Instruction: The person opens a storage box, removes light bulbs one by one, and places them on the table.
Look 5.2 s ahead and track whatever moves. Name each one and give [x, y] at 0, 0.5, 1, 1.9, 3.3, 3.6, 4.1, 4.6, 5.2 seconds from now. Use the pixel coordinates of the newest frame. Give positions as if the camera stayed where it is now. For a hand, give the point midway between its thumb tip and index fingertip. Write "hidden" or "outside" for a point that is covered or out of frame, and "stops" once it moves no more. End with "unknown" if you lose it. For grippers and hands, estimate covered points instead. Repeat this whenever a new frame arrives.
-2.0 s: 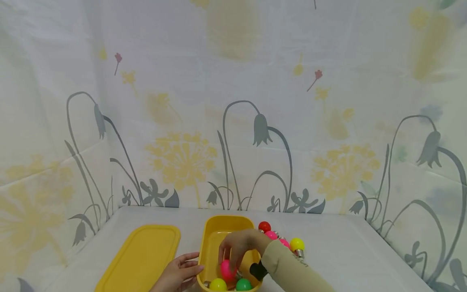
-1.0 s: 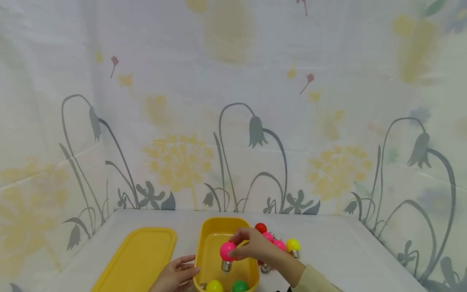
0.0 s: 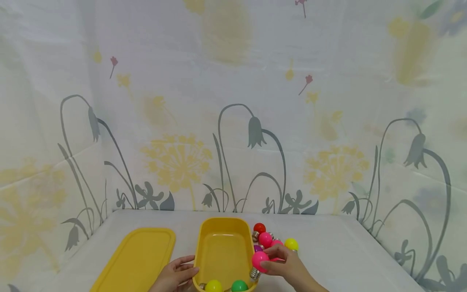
pink light bulb: [260, 263] [275, 264] [283, 264] [285, 263] [287, 260] stops
right hand: [263, 255] [278, 256] [286, 259] [293, 260] [273, 230] [268, 227] [253, 221] [240, 221] [226, 221]

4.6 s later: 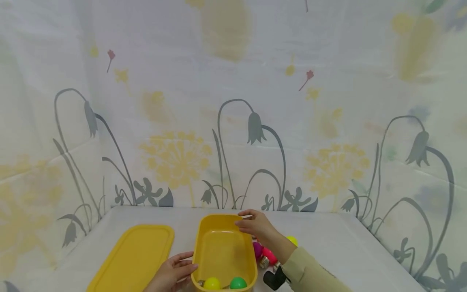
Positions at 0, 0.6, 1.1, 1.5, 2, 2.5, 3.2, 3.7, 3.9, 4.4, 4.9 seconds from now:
yellow light bulb: [212, 284] [212, 284] [212, 284] [212, 284] [211, 284] [213, 282] [220, 278] [225, 273] [228, 271] [235, 257] [254, 257]
right hand: [239, 218] [225, 218] [213, 238] [211, 264] [214, 279] [214, 277] [222, 270] [228, 267] [232, 265] [239, 253] [258, 253]

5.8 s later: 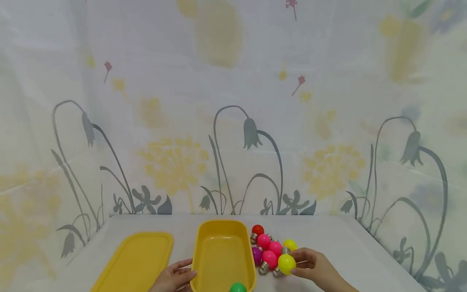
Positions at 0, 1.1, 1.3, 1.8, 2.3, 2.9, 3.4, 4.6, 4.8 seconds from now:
yellow light bulb: [287, 263] [300, 264] stops
right hand: [290, 259] [303, 260] [303, 262] [304, 261] [306, 252] [299, 239] [282, 235] [230, 250] [224, 252]

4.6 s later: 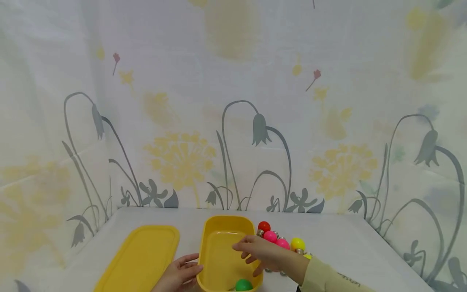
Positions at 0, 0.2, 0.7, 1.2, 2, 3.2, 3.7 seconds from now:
green light bulb: [243, 286] [243, 286] [243, 286] [243, 286] [225, 262] [286, 275] hidden
right hand: [236, 246] [230, 248] [222, 221] [221, 262] [230, 257] [287, 272] unknown

